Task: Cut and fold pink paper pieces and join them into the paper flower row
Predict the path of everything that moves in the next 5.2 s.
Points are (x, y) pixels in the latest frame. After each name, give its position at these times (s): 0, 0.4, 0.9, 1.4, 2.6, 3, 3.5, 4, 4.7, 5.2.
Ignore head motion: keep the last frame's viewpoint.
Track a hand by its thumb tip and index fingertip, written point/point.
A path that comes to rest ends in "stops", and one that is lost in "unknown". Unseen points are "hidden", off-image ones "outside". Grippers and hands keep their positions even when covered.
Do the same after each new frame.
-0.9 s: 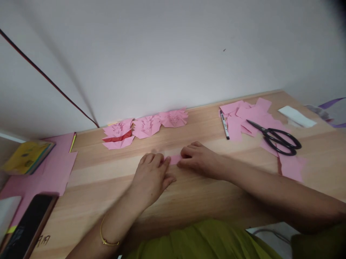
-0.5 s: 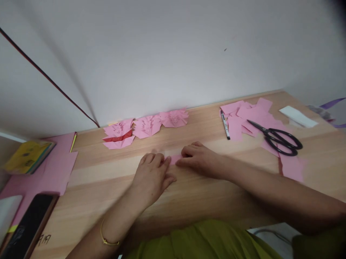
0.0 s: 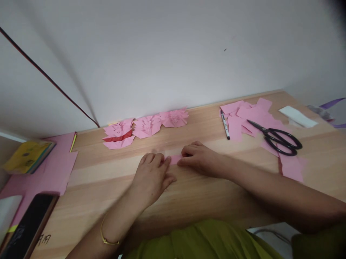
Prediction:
small folded pink paper piece: (174, 160) (172, 159) (172, 160) (173, 159) (172, 156) (178, 153) (178, 157) (174, 157) (174, 156) (176, 154)
left hand: (173, 177)/(171, 160) (173, 178)/(176, 164) (169, 175)/(165, 176) (170, 175)/(165, 176) (163, 162)/(165, 165) (170, 166)/(171, 169) (177, 163)/(173, 160) (175, 161)/(173, 164) (176, 161)/(175, 162) (175, 160)/(176, 162)
right hand: (186, 163)/(181, 166) (185, 163)/(183, 166) (186, 162)/(182, 165) (186, 163)/(186, 167) (186, 153)/(183, 148) (184, 158)/(188, 162) (183, 161)/(186, 162) (179, 167)/(175, 155) (184, 166)/(179, 164) (183, 159)/(184, 156)

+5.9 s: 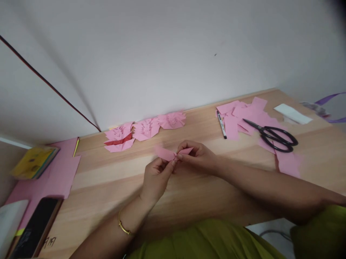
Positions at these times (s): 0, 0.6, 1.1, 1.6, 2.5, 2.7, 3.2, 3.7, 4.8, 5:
small folded pink paper piece: (174, 155) (172, 155) (177, 158) (178, 158) (178, 157) (177, 157) (178, 156) (178, 157) (182, 168) (180, 167)
left hand: (176, 160)/(176, 163) (176, 162)/(175, 167) (174, 161)/(175, 163) (175, 161)/(175, 165) (177, 163)/(178, 165) (174, 162)/(176, 167) (180, 163)/(177, 171) (184, 168)/(181, 172) (176, 163)/(176, 166) (173, 163)/(173, 166)
right hand: (179, 157)/(179, 155) (180, 153)/(180, 155) (180, 159)/(179, 159) (182, 161)/(184, 162) (179, 163)/(181, 165) (179, 163)/(181, 166) (178, 162)/(179, 165) (178, 164)/(180, 166) (179, 168)/(179, 165) (180, 169)/(182, 167)

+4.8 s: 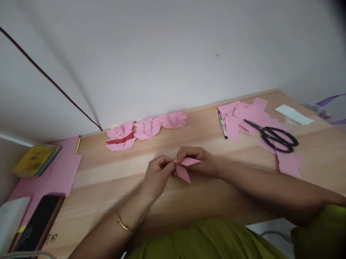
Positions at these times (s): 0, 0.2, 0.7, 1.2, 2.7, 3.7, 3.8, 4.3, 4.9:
small folded pink paper piece: (183, 167) (181, 166) (182, 166) (180, 168) (178, 154) (178, 155) (177, 156) (182, 160) (178, 158)
right hand: (180, 166)/(180, 164) (181, 168)/(183, 166) (182, 168)/(183, 165) (180, 161)/(178, 162) (179, 161)/(177, 149) (180, 163)/(180, 156) (183, 160)/(181, 154) (183, 162)/(183, 164) (193, 166)/(179, 164)

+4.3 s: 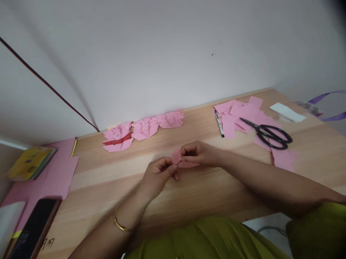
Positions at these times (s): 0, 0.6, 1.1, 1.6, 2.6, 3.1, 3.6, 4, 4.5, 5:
left hand: (178, 166)/(179, 168) (174, 161)/(173, 164) (177, 163)/(173, 170) (177, 174)/(181, 170) (179, 180)/(181, 172) stops
right hand: (181, 162)/(181, 163) (190, 165)/(177, 163) (177, 156)/(183, 161) (177, 161)/(183, 163) (179, 159)/(182, 158) (179, 162)/(182, 161) (182, 165)/(182, 160) (182, 161)/(183, 159) (181, 159)/(180, 158) (181, 158)/(181, 157)

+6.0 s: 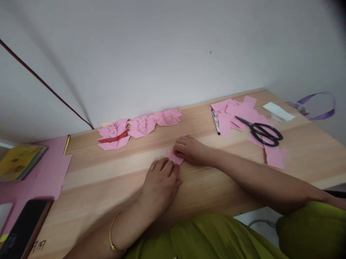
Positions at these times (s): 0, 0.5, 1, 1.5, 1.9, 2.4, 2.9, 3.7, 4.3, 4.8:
right hand: (176, 154)/(176, 154) (176, 163)/(173, 152) (176, 151)/(175, 147) (176, 149)/(175, 146) (175, 153)/(173, 146) (172, 162)/(171, 143) (168, 143)/(169, 134) (179, 150)/(178, 139) (182, 147)/(182, 140) (182, 154)/(180, 147)

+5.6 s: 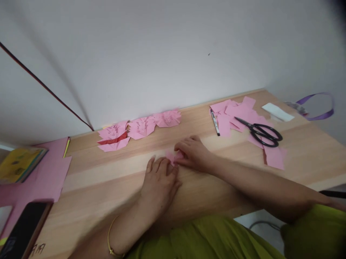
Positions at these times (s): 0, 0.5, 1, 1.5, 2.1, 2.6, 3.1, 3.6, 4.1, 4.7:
right hand: (177, 156)/(178, 149) (179, 151)/(181, 146) (180, 157)/(181, 153) (178, 157)/(178, 158) (180, 157)/(177, 159) (183, 157)/(177, 158) (188, 154)/(180, 154) (186, 156)/(178, 157) (186, 161)/(178, 163) (183, 163)/(179, 159)

